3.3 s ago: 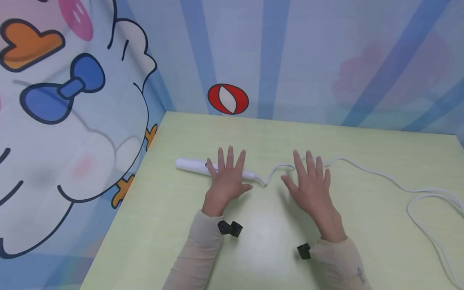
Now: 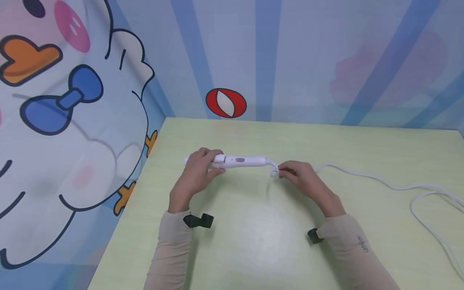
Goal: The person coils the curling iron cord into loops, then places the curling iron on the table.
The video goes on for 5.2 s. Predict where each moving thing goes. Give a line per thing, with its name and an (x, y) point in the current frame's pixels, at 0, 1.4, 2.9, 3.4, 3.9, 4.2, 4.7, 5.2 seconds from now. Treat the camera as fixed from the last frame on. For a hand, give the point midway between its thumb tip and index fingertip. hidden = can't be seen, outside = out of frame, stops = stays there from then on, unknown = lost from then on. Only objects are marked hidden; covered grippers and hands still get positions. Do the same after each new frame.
white curling iron with power cord: (226, 162) (244, 188) (239, 163) (243, 168) (242, 179) (244, 185) (242, 187) (239, 180)
left hand: (224, 162) (239, 187) (235, 166) (237, 171) (236, 180) (237, 186) (236, 186) (236, 180)

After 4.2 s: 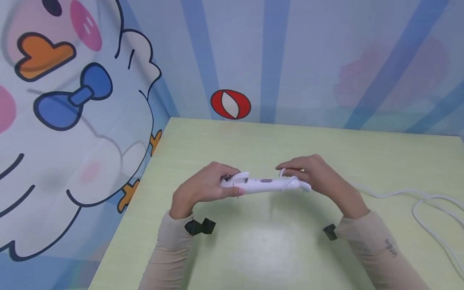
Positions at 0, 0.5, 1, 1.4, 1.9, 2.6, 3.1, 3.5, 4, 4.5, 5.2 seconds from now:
white curling iron with power cord: (248, 185) (246, 187) (243, 180) (241, 164) (240, 157) (245, 160) (250, 166) (251, 172) (250, 183) (246, 177) (246, 160)
left hand: (241, 186) (241, 186) (240, 180) (238, 167) (237, 160) (241, 162) (243, 169) (243, 174) (242, 183) (240, 178) (241, 164)
right hand: (277, 171) (274, 170) (273, 166) (271, 155) (269, 162) (268, 163) (272, 163) (274, 163) (272, 164) (272, 163) (270, 157)

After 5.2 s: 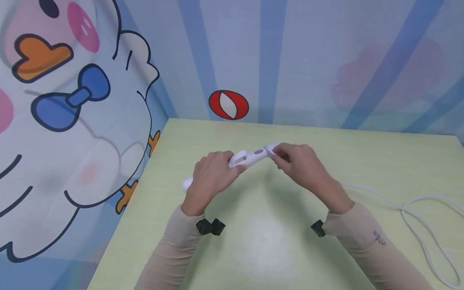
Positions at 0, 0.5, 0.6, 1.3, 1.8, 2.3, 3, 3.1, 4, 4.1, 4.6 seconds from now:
white curling iron with power cord: (244, 160) (244, 155) (244, 155) (251, 160) (252, 172) (254, 184) (253, 182) (253, 180) (249, 160) stops
left hand: (238, 164) (239, 159) (239, 159) (244, 162) (243, 175) (246, 183) (245, 182) (245, 180) (244, 165) stops
right hand: (268, 157) (267, 161) (268, 162) (272, 162) (276, 165) (275, 165) (274, 164) (273, 164) (270, 166) stops

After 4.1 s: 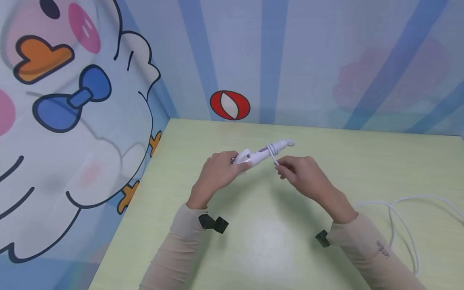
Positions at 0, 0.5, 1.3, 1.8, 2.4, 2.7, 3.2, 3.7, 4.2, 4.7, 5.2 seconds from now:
white curling iron with power cord: (251, 159) (253, 162) (254, 182) (257, 191) (254, 180) (252, 166) (250, 155) (252, 153) (256, 160) (258, 176) (263, 191)
left hand: (245, 164) (247, 164) (245, 181) (249, 190) (245, 181) (243, 171) (243, 160) (245, 157) (250, 163) (250, 178) (254, 191)
right hand: (271, 166) (272, 167) (277, 175) (276, 169) (275, 163) (272, 160) (271, 160) (272, 164) (275, 163) (278, 165) (276, 161)

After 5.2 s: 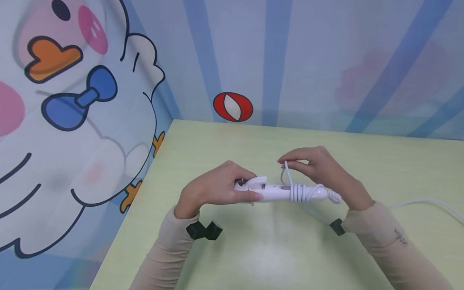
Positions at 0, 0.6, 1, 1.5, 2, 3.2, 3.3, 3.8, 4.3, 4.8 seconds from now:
white curling iron with power cord: (265, 193) (262, 191) (258, 179) (255, 161) (253, 155) (260, 182) (262, 186) (264, 195) (261, 179) (259, 159)
left hand: (256, 192) (252, 191) (248, 181) (246, 166) (244, 159) (251, 184) (251, 187) (253, 193) (251, 180) (249, 164)

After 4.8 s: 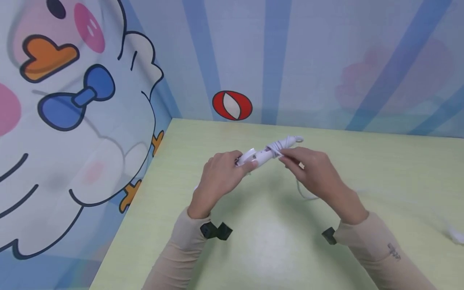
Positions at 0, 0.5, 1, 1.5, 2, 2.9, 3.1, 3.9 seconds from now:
white curling iron with power cord: (258, 158) (258, 156) (261, 157) (266, 166) (269, 180) (268, 196) (267, 192) (261, 163)
left hand: (249, 163) (249, 159) (252, 159) (258, 169) (259, 182) (256, 197) (255, 194) (250, 170)

